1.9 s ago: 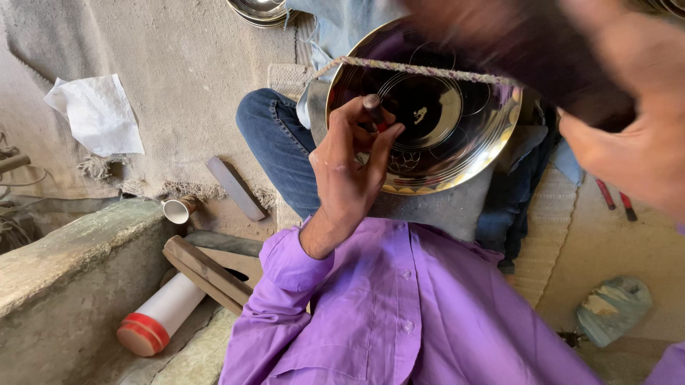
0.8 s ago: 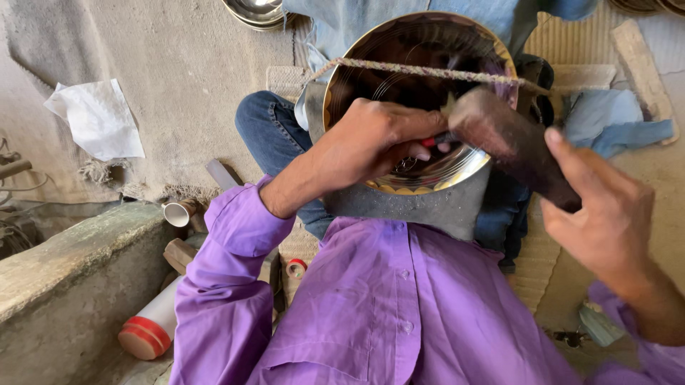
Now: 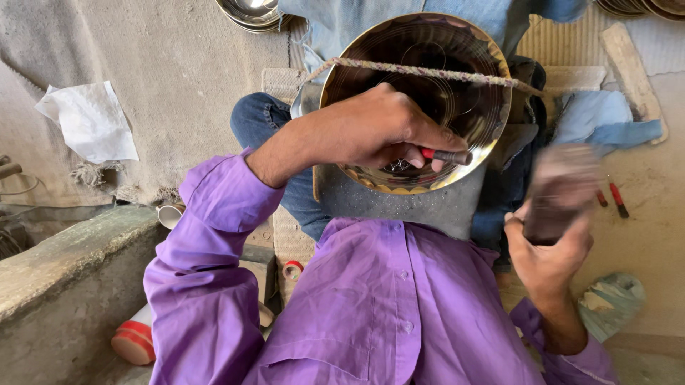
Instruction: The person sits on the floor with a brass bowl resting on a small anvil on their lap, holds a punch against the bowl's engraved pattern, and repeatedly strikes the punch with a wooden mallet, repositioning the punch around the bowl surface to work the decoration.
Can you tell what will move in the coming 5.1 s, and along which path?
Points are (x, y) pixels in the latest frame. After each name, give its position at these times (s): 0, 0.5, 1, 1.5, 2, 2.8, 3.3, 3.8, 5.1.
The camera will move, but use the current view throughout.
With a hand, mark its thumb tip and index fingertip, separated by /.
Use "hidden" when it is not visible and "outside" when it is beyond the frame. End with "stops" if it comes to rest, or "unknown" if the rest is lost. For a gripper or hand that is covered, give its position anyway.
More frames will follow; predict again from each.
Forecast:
wooden mallet: (559, 192) (525, 123) (585, 53) (618, 125) (593, 151) (634, 230) (535, 163) (565, 99) (493, 47)
metal punch with red band: (444, 156) (415, 97) (388, 110) (408, 117) (453, 140) (467, 160) (461, 157) (440, 133) (364, 157)
left hand: (418, 170)/(469, 146) (411, 114)/(430, 70) (400, 129)/(395, 91) (414, 137)/(412, 101) (443, 166)/(471, 113) (449, 179)/(490, 144) (443, 174)/(482, 135) (426, 155)/(447, 103) (392, 158)/(357, 146)
right hand: (516, 208)/(565, 182) (471, 174)/(551, 128) (506, 118)/(577, 60) (506, 159)/(571, 130) (514, 203)/(554, 186) (588, 230)/outside (545, 204)/(574, 165) (550, 176)/(582, 87) (542, 115)/(495, 40)

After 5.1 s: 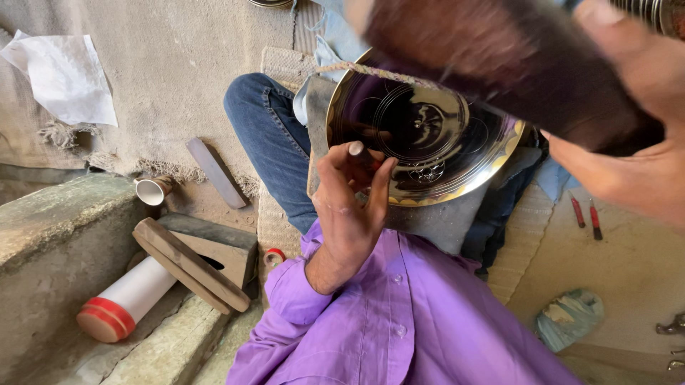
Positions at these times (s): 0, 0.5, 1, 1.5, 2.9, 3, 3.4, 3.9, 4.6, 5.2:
wooden mallet: (508, 66) (483, 95) (481, 102) (488, 124) (533, 99) (496, 123) (482, 126) (503, 92) (493, 107) (520, 134)
metal punch with red band: (361, 157) (378, 147) (397, 143) (413, 146) (411, 132) (402, 138) (379, 157) (384, 147) (391, 144) (439, 147)
left hand: (389, 160)/(356, 145) (397, 158)/(372, 132) (406, 160)/(393, 121) (415, 164)/(413, 119) (407, 158)/(409, 116) (400, 156)/(401, 116) (394, 162)/(374, 139) (405, 157)/(378, 137) (409, 158)/(389, 130) (435, 170)/(447, 126)
right hand: (545, 141)/(514, 61) (574, 133)/(503, 74) (561, 151)/(507, 75) (557, 183)/(515, 107) (557, 170)/(566, 82) (565, 168)/(537, 90) (567, 153)/(497, 89) (587, 130)/(537, 69) (582, 145)/(524, 78) (567, 197)/(553, 116)

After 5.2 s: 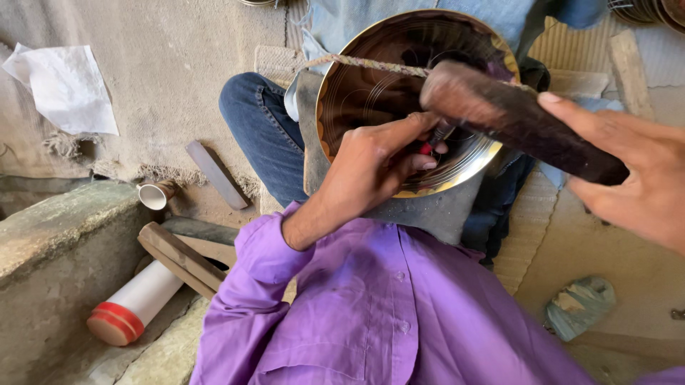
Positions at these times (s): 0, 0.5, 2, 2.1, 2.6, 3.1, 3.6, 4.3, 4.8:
wooden mallet: (519, 121) (571, 159) (518, 164) (566, 138) (478, 93) (485, 99) (529, 86) (500, 88) (529, 118)
metal punch with red band: (436, 137) (458, 159) (445, 152) (436, 141) (380, 122) (385, 131) (413, 120) (416, 123) (405, 116)
left hand: (433, 161)/(443, 116) (437, 177)/(480, 138) (419, 166)/(468, 134) (410, 157)/(449, 116) (396, 138)/(376, 104) (400, 139)/(378, 105) (416, 148)/(419, 101) (417, 149)/(419, 101) (411, 135)/(421, 99)
right hand: (570, 182)/(552, 100) (530, 209)/(571, 161) (529, 208)/(565, 166) (528, 195)/(578, 137) (558, 136)/(510, 66) (574, 124)/(506, 58) (573, 155)/(571, 60) (568, 153)/(542, 66) (523, 186)/(564, 102)

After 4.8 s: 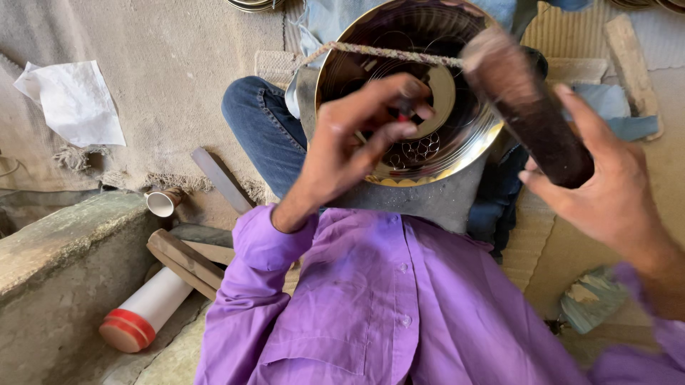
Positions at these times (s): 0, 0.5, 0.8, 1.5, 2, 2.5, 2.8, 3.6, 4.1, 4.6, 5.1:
wooden mallet: (530, 107) (557, 69) (600, 57) (635, 119) (512, 75) (510, 46) (480, 90) (664, 105) (514, 114) (529, 153) (530, 167)
metal punch with red band: (405, 109) (386, 75) (388, 92) (424, 104) (416, 105) (390, 107) (385, 127) (434, 106) (438, 121) (450, 142) (451, 136)
left hand: (412, 128)/(419, 90) (399, 92)/(391, 51) (400, 109)/(388, 73) (412, 126)/(425, 76) (407, 123)/(417, 77) (400, 124)/(383, 88) (396, 126)/(368, 107) (421, 131)/(436, 82) (427, 139)/(452, 95) (420, 158)/(471, 126) (418, 148)/(478, 118)
right hand: (527, 176)/(563, 88) (488, 135)/(594, 66) (508, 120)/(611, 51) (570, 157)/(655, 106) (558, 141)/(570, 60) (581, 101)/(528, 15) (581, 104)/(503, 44) (603, 136)/(616, 138) (536, 163)/(566, 91) (512, 201)/(562, 147) (505, 208)/(553, 167)

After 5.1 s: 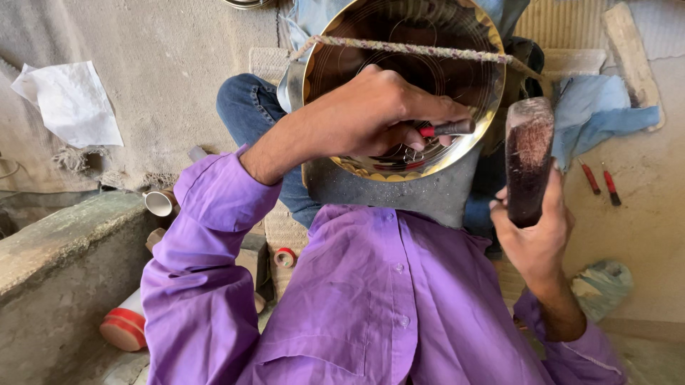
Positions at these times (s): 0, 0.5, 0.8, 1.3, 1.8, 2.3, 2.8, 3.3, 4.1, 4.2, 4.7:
wooden mallet: (529, 160) (551, 168) (508, 132) (474, 55) (483, 55) (480, 77) (569, 68) (521, 169) (612, 171) (549, 127) (494, 88)
metal punch with red band: (446, 129) (444, 144) (429, 117) (366, 105) (374, 102) (378, 115) (427, 108) (451, 145) (435, 122) (436, 123) (390, 102)
left hand: (414, 142)/(473, 110) (415, 157)/(468, 133) (408, 134)/(441, 91) (379, 118)/(358, 86) (395, 115)/(368, 84) (395, 116)/(368, 92) (423, 125)/(433, 84) (433, 158)/(477, 131) (418, 139)/(455, 91) (414, 142)/(454, 97) (394, 121)/(389, 76)
right hand: (504, 202)/(552, 160) (512, 196)/(574, 165) (526, 175)/(573, 119) (543, 113)/(512, 18) (577, 106)/(516, 36) (580, 99)/(511, 29) (572, 137)/(583, 45) (522, 202)/(580, 171) (543, 186)/(651, 139) (540, 180)/(587, 131) (554, 140)/(545, 62)

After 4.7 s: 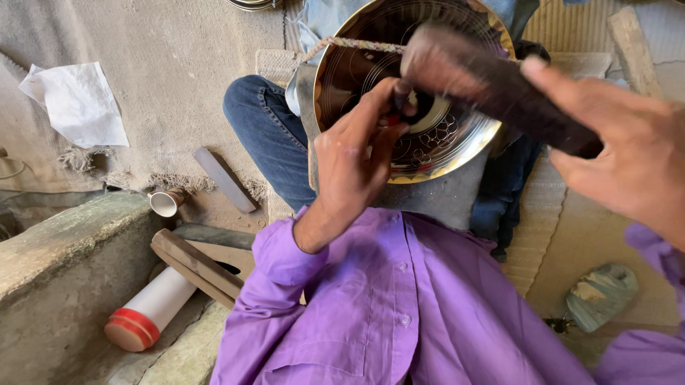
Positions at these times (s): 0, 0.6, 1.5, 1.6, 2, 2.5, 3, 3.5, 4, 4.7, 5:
wooden mallet: (501, 91) (507, 54) (536, 117) (548, 141) (530, 207) (555, 235) (589, 161) (612, 237) (628, 189) (548, 81) (529, 56)
metal punch with red band: (397, 105) (388, 103) (443, 125) (452, 135) (451, 174) (452, 133) (457, 108) (471, 128) (475, 133) (434, 96) (408, 94)
left hand: (400, 123)/(396, 79) (401, 124)/(383, 84) (422, 144)/(456, 101) (432, 151)/(471, 113) (421, 183)/(478, 172) (439, 137)/(489, 126) (449, 132)/(479, 82) (446, 146)/(493, 112) (450, 151)/(502, 118) (426, 119)/(435, 67) (415, 115)/(405, 77)
right hand: (560, 143)/(552, 65) (595, 108)/(560, 44) (551, 179)/(570, 109) (535, 193)/(580, 141) (508, 210)/(557, 210) (495, 210)/(552, 202) (498, 210)/(546, 189) (559, 230)/(679, 237) (555, 198)/(658, 180) (567, 148)/(592, 61) (601, 119)/(548, 49)

